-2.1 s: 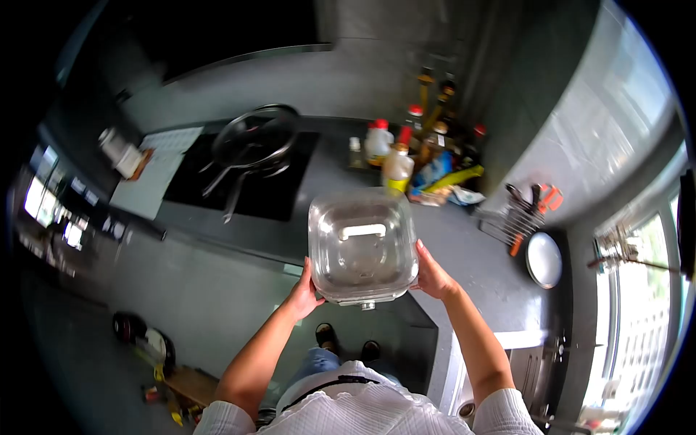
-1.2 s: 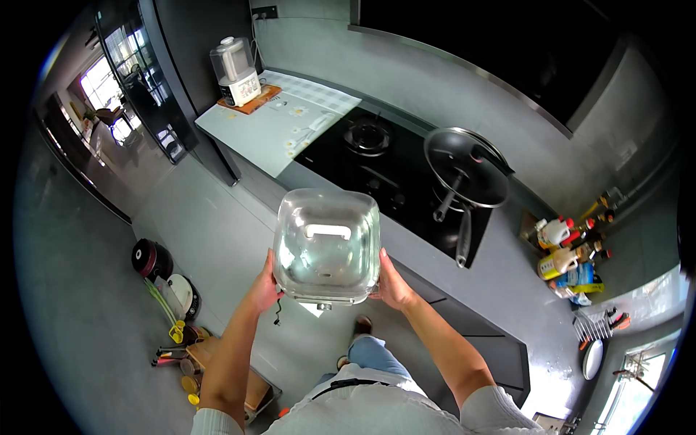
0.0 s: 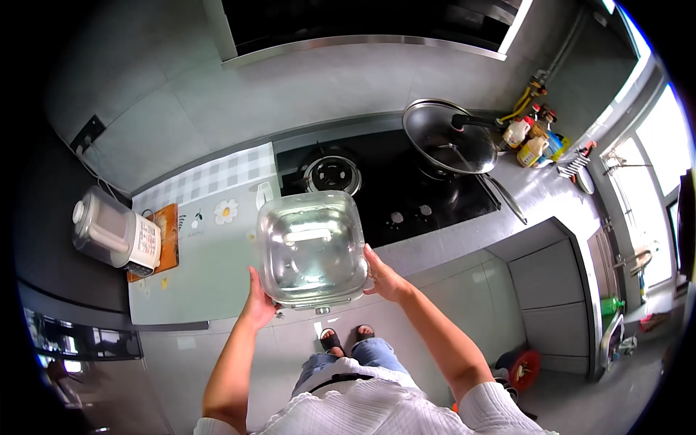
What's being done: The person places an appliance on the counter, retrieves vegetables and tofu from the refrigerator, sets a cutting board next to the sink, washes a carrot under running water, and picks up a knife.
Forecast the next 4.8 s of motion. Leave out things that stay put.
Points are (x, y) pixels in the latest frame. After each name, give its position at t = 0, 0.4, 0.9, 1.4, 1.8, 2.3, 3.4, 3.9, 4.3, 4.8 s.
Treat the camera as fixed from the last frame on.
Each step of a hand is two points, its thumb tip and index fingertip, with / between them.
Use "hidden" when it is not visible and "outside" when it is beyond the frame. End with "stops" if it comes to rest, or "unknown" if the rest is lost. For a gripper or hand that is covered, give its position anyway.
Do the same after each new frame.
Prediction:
square electric cooker with clear lid: (311, 250) (341, 258) (317, 263) (207, 250) (187, 216) (179, 214) stops
black power cord: hidden hidden hidden (215, 307) (197, 284) (196, 280) (174, 251) (193, 205) (192, 178) (193, 187)
left hand: (250, 268)/(279, 266) (277, 267)/(303, 267) (261, 270)/(286, 270) (182, 258)/(209, 262) (164, 229)/(186, 229) (178, 244)/(190, 244) (190, 261)/(193, 245) (171, 207)/(170, 204) (171, 200)/(171, 197) (173, 212)/(173, 202)
right hand: (368, 247)/(358, 245) (398, 256)/(386, 250) (383, 261)/(371, 259) (268, 244)/(275, 246) unknown

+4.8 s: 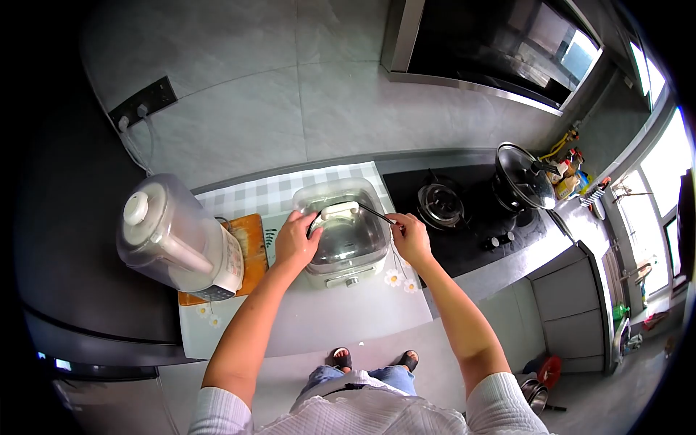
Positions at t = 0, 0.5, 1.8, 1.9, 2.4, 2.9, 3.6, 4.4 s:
black power cord: (351, 202) (350, 199) (354, 199) (352, 200) (349, 191) (348, 190) (338, 187) (338, 187)
left hand: (320, 229)/(316, 215) (316, 235)/(311, 218) (335, 268)/(312, 220) (332, 274)/(313, 221) (324, 263)/(311, 209) (327, 266)/(304, 214) (340, 268)/(341, 235) (342, 294)/(350, 284)
right hand: (395, 226)/(389, 217) (399, 243)/(394, 229) (383, 264)/(394, 226) (378, 267)/(395, 223) (374, 257)/(392, 216) (378, 258)/(399, 217) (399, 268)/(412, 237) (406, 284)/(406, 274)

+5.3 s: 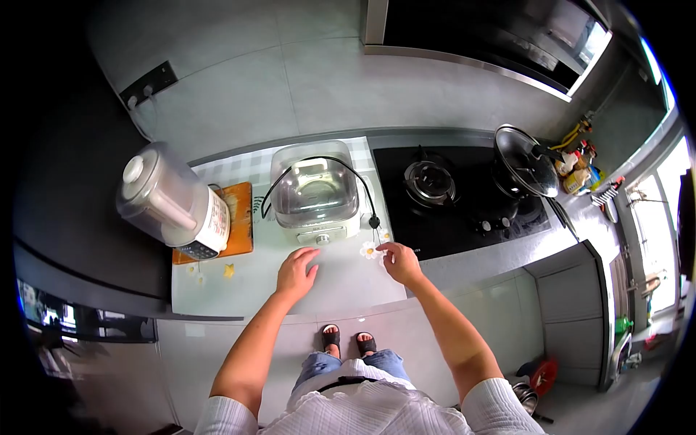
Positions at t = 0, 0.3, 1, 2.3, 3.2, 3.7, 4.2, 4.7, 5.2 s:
dark refrigerator door: (87, 288) (87, 288) (87, 288) (87, 288) (87, 288) (87, 288) (69, 243) (77, 292) (96, 371)
left hand: (316, 268)/(317, 252) (322, 273)/(320, 252) (310, 286)/(310, 267) (152, 333)/(147, 322) (111, 335)/(108, 326) (90, 326)/(86, 316) (81, 312)/(80, 309) (81, 326)/(77, 315) (96, 375)/(93, 373)
right hand: (385, 260)/(381, 251) (394, 257)/(388, 247) (383, 266)/(377, 252) (173, 326)/(170, 317) (122, 333)/(115, 326) (96, 326)/(92, 319) (90, 312)/(87, 304) (88, 333)/(89, 329) (102, 385)/(105, 387)

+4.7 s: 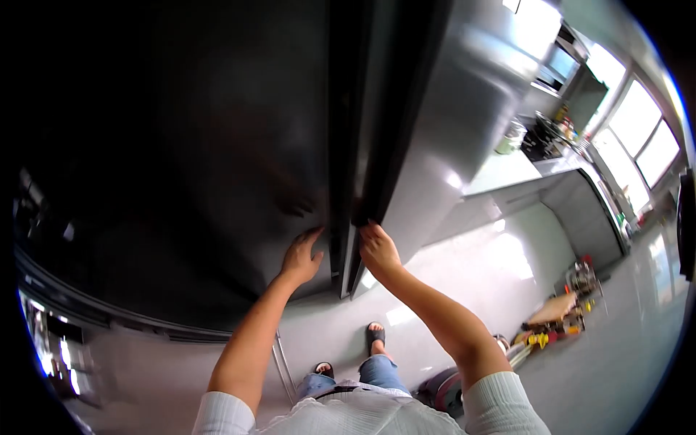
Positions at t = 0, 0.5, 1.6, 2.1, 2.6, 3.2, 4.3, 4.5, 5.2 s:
dark refrigerator door: (440, 141) (515, 211) (568, 189) (543, 161) stops
clear bag of bean sprouts: hidden (340, 114) (340, 114) (340, 114) (340, 114) (342, 115) (388, 186) stops
large orange carrot: hidden (381, 135) (381, 135) (381, 135) (381, 135) (381, 135) (381, 135) (381, 135) (397, 157)
left hand: (321, 253)/(321, 228) (404, 319)/(427, 298) (433, 273)/(444, 249) (370, 193)/(359, 167) (358, 162)/(340, 139) (358, 163)/(335, 143) (369, 178)/(366, 182) (360, 181)/(364, 188) (361, 178)/(365, 186)
right hand: (367, 248)/(369, 239) (428, 324)/(457, 301) (487, 271)/(509, 247) (406, 198)/(414, 182) (360, 134)/(355, 143) (347, 117)/(348, 122) (400, 195)/(399, 195) (405, 165)/(409, 163) (413, 173)/(408, 179)

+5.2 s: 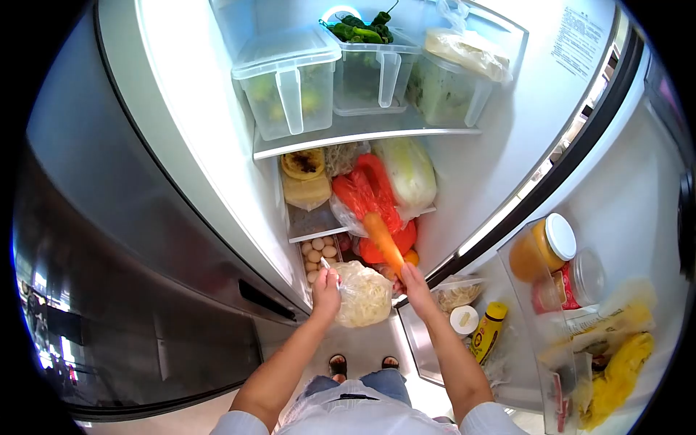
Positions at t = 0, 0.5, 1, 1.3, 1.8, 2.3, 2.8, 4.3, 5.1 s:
clear bag of bean sprouts: (361, 295) (358, 325) (350, 319) (345, 316) (349, 331) (357, 339) (371, 343) (397, 379) (428, 311)
large orange carrot: (384, 243) (356, 283) (343, 283) (339, 279) (356, 273) (373, 283) (395, 301) (421, 338) (392, 258)
left hand: (333, 269)/(337, 277) (358, 280)/(353, 279) (342, 276)/(334, 273) (338, 270)/(331, 269) (368, 289)/(350, 266) (355, 318)/(360, 301) (364, 315)/(364, 311) (377, 346)/(387, 337) (399, 230)/(399, 238)
right hand: (402, 267)/(395, 274) (377, 309)/(374, 301) (359, 242)/(358, 218) (370, 258)/(369, 231) (362, 303)/(362, 292) (368, 310)/(368, 301) (386, 324)/(389, 314) (418, 364)/(418, 351) (469, 204)/(483, 176)

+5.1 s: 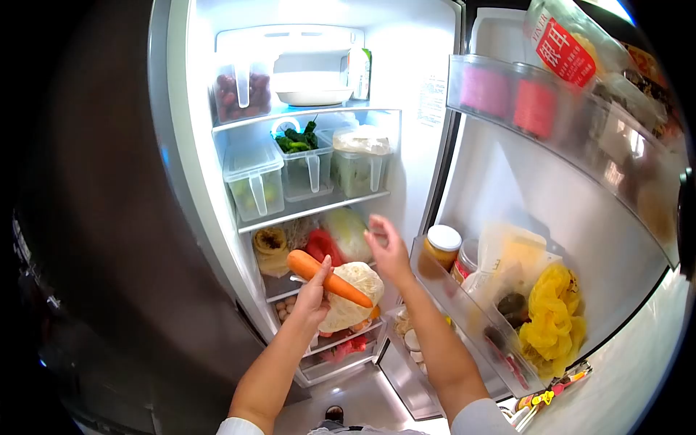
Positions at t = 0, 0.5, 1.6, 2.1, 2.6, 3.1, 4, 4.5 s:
clear bag of bean sprouts: (351, 298) (339, 241) (340, 233) (340, 271) (340, 370) (344, 432) outside outside
large orange carrot: (329, 279) (314, 220) (317, 208) (313, 247) (323, 345) (339, 408) outside outside
white tofu in plastic bag: (362, 141) (357, 139) (367, 145) (367, 209) (371, 329) (382, 396) (413, 434) outside
left hand: (328, 259)/(332, 267) (311, 201)/(314, 207) (313, 190)/(317, 196) (324, 231)/(323, 233) (341, 342)/(340, 317) (353, 415)/(357, 395) outside outside/(388, 434)
right hand: (365, 234)/(373, 217) (354, 139)/(373, 125) (380, 123)/(385, 128) (379, 188)/(389, 187) (380, 317)/(386, 311) (391, 394)/(392, 390) outside outside/(421, 426)

